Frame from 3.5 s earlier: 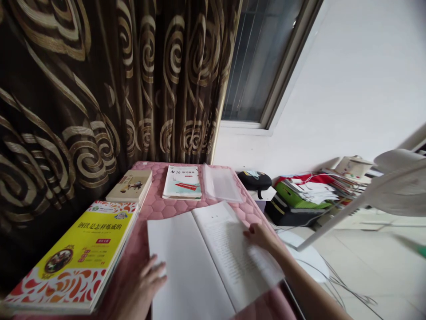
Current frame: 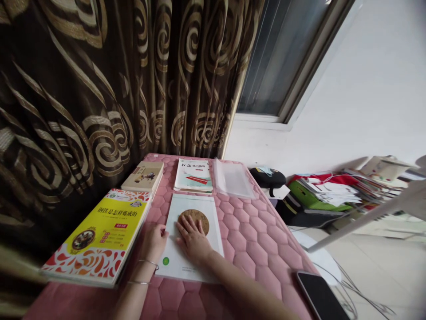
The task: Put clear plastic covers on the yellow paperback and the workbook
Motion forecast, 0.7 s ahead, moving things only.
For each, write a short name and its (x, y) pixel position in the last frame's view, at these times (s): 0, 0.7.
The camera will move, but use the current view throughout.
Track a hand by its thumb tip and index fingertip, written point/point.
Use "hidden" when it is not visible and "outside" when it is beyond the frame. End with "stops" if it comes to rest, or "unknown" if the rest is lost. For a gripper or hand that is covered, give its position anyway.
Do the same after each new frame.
right hand: (176, 239)/(176, 223) (186, 206)/(189, 197)

